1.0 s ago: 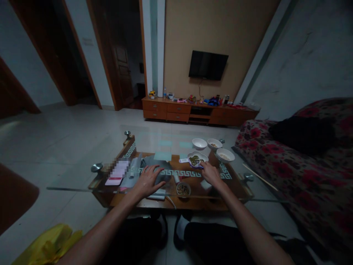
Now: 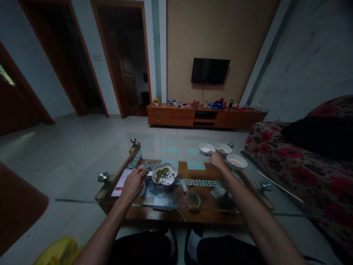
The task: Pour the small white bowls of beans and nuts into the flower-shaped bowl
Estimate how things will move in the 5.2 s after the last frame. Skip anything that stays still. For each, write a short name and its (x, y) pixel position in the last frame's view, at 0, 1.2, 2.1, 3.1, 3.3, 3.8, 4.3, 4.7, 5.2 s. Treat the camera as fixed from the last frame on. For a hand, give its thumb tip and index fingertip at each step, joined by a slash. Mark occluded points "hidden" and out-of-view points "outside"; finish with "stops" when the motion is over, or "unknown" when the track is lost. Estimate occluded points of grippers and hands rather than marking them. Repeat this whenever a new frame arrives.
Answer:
small white bowl: (207, 149) (189, 162) (174, 152) stops
small white bowl: (237, 161) (237, 161) (234, 161) (179, 167) (169, 173) (167, 170) (174, 159) (201, 156) (193, 161)
blue tweezers: hidden (191, 170) hidden (190, 178) (180, 182) (184, 172) (191, 165) (208, 165) (195, 170)
left hand: (145, 175)/(148, 172) (154, 179)/(154, 177) (136, 172)/(129, 163) (112, 184)/(114, 180) (114, 190)/(117, 185) (117, 181)/(116, 175) (118, 181)/(118, 175) (126, 179)/(125, 173) (110, 185)/(112, 180)
right hand: (211, 156)/(208, 152) (198, 172)/(192, 170) (244, 165)/(245, 163) (195, 179)/(185, 175) (184, 184)/(175, 182) (172, 171)/(176, 175) (183, 161)/(184, 168) (206, 164)/(203, 164) (199, 171)/(194, 168)

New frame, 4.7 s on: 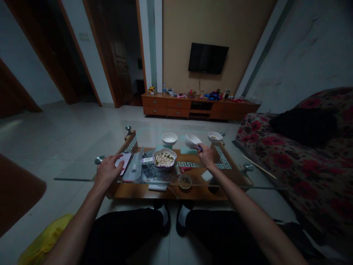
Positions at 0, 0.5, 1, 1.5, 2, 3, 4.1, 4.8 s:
small white bowl: (193, 141) (185, 146) (181, 146) (178, 145) stops
small white bowl: (215, 137) (215, 137) (215, 137) (213, 137) (211, 140) (158, 153) (183, 133) (180, 134)
blue tweezers: (199, 149) (187, 154) (183, 154) (201, 150) (217, 146) (172, 157) (187, 138) (186, 139)
left hand: (122, 160)/(121, 156) (107, 166)/(109, 162) (115, 172)/(116, 164) (114, 173)/(118, 163) (112, 167)/(113, 161) (112, 166)/(110, 161) (111, 166)/(110, 162) (109, 166)/(109, 162)
right hand: (197, 148)/(195, 148) (191, 155)/(187, 153) (186, 154)/(182, 152) (214, 143)/(214, 138) (215, 147)/(215, 144) (160, 156)/(163, 160) (187, 139)/(185, 139) (186, 141)/(185, 140)

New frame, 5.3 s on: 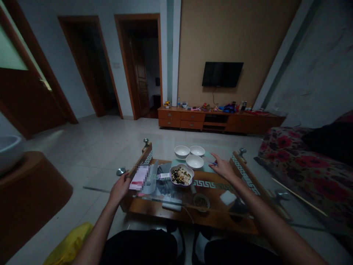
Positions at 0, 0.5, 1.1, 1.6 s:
blue tweezers: (208, 166) (219, 188) (218, 194) (240, 194)
left hand: (128, 178)/(128, 174) (156, 197)/(158, 186) (202, 247)/(204, 239) (205, 246)/(200, 234)

